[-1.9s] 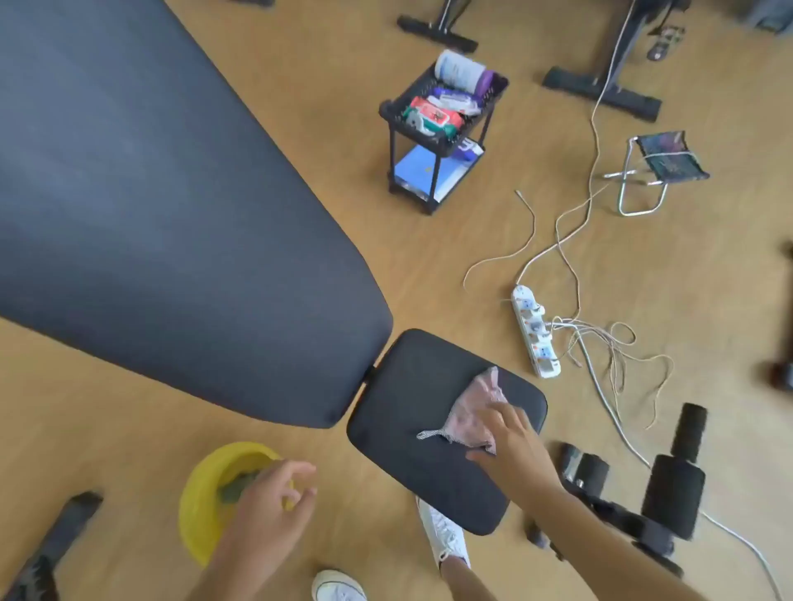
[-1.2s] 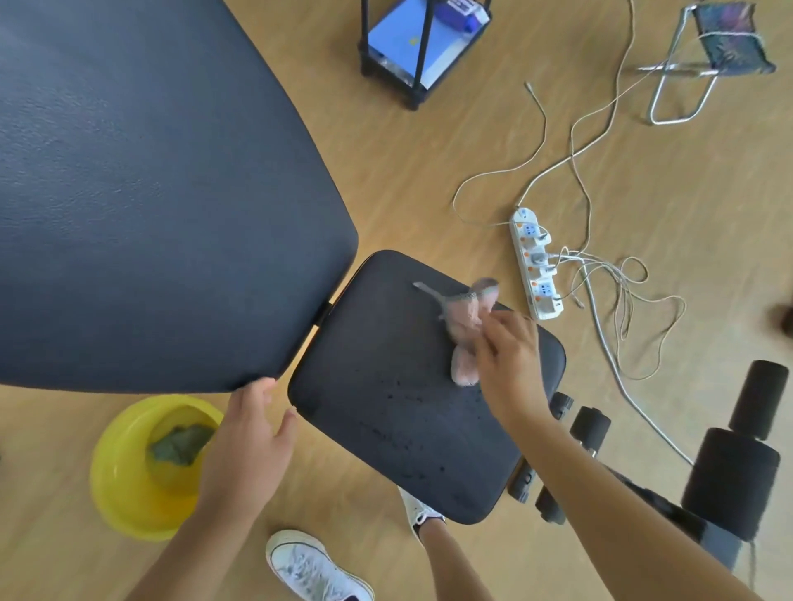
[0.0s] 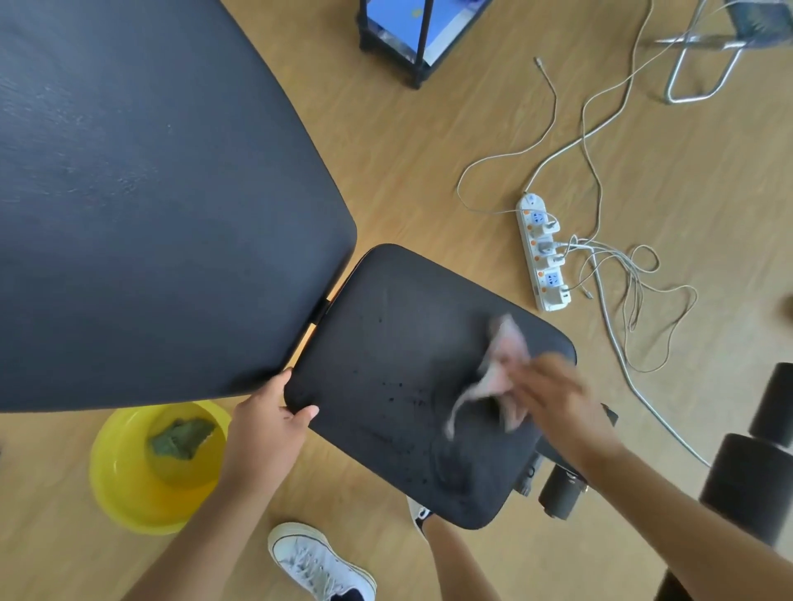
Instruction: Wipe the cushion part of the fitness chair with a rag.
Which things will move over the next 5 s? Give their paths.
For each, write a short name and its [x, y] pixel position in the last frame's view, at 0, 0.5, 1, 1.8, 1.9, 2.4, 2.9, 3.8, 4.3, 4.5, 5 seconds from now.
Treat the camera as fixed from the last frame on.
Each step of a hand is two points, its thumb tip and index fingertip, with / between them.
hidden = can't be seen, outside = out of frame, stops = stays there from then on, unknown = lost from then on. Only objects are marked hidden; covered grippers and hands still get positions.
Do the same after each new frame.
pink rag: [502, 369] [498, 326] [473, 300] [391, 379] [457, 252] [373, 332] [351, 369] [431, 266] [414, 261] [547, 327] [552, 405]
left hand: [316, 402]/[288, 367] [314, 403]/[290, 369] [314, 402]/[289, 368] [283, 409]/[290, 368] [285, 410]/[290, 368] [268, 420]/[289, 371] [273, 395]/[294, 373] [314, 381]/[288, 367] [313, 385]/[288, 373] [318, 386]/[289, 374] [319, 391]/[285, 376]
right hand: [514, 368]/[503, 372] [500, 331]/[493, 350] [490, 319]/[482, 329] [407, 352]/[399, 349] [461, 265]/[461, 266] [382, 330]/[381, 320] [363, 363]/[373, 387] [430, 274]/[469, 265] [409, 267]/[445, 264] [532, 327]/[554, 335] [538, 398]/[566, 438]

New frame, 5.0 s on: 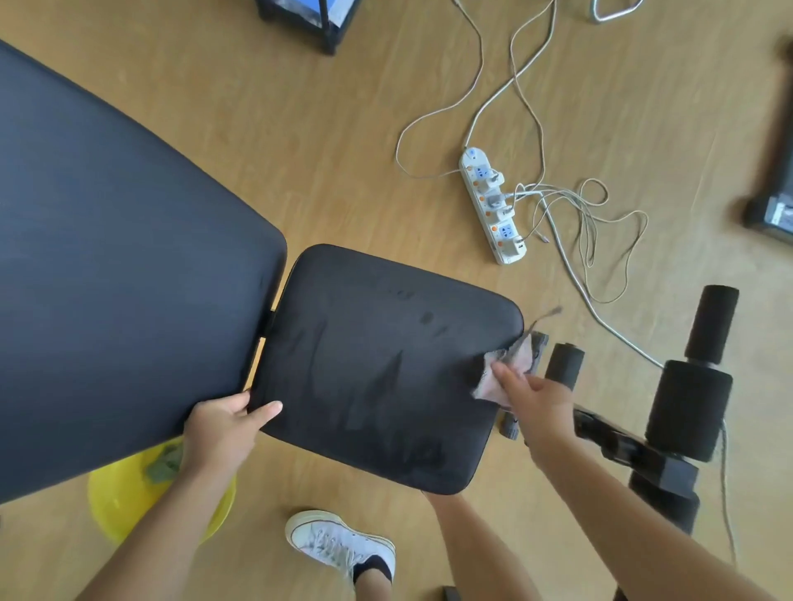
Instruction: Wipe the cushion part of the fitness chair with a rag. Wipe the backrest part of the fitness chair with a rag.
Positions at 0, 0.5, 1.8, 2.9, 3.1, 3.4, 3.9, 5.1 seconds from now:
pink rag: [506, 369] [492, 397] [529, 448] [389, 427] [249, 511] outside outside outside
left hand: [282, 403]/[248, 395] [282, 401]/[246, 391] [269, 401]/[247, 392] [227, 458]/[204, 415] outside/[76, 566] outside outside outside
right hand: [492, 365]/[522, 397] [487, 382]/[505, 420] [535, 436]/[532, 458] [389, 425]/[409, 449] [246, 521]/[269, 520] outside outside outside

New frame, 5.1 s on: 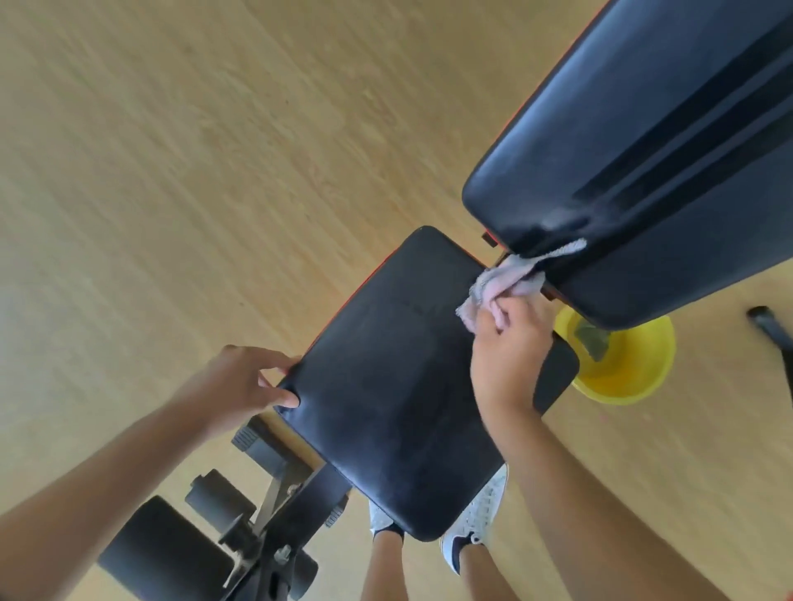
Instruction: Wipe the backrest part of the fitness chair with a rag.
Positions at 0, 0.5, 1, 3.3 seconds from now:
pink rag: [498, 291] [411, 273] [362, 251] [400, 532]
right hand: [496, 316]/[491, 328] [423, 309]/[416, 315] [372, 268]/[375, 277] [381, 512]/[376, 542]

